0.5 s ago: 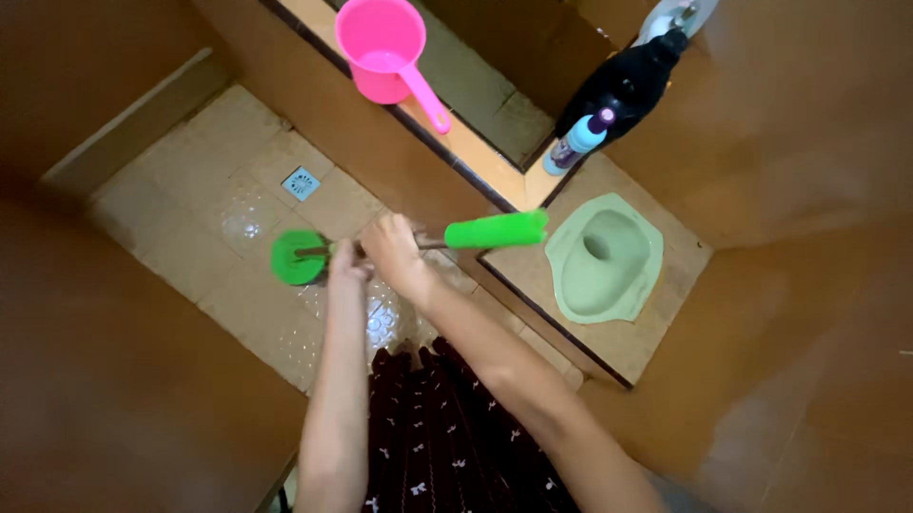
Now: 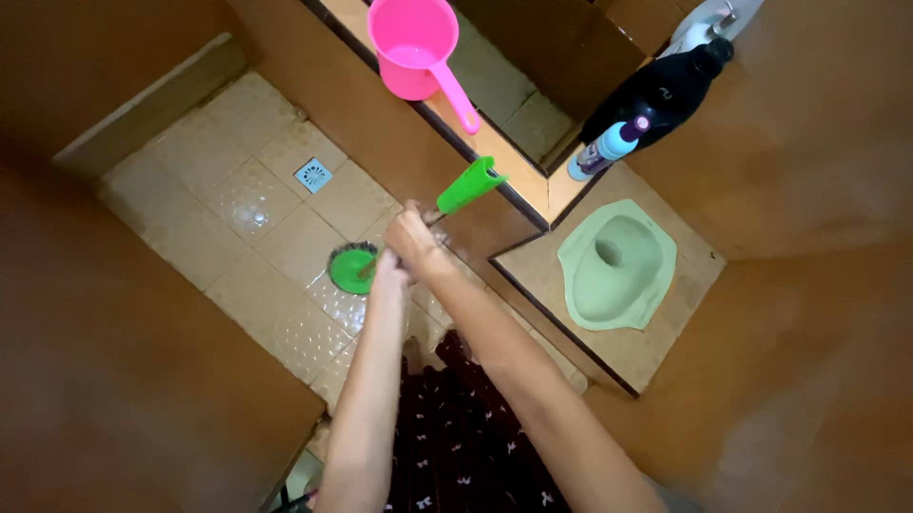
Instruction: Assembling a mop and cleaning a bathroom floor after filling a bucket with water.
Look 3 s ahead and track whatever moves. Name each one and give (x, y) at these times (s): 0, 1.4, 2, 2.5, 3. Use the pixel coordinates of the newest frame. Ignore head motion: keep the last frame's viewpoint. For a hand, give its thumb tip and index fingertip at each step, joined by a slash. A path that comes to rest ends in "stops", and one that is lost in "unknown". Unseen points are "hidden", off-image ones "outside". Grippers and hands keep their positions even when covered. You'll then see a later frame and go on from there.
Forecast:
green mop with gray head: (415, 231) (454, 235) stops
orange and teal packet: hidden (673, 96) (673, 96) (651, 95) (789, 78)
left hand: (398, 229)/(413, 228) (493, 212)/(504, 206) (721, 123)/(680, 104) (683, 128)/(647, 106) (805, 124)/(771, 83)
right hand: (408, 252)/(408, 241) (519, 221)/(512, 209) (709, 111)/(719, 92) (652, 107)/(654, 102) (787, 91)/(785, 95)

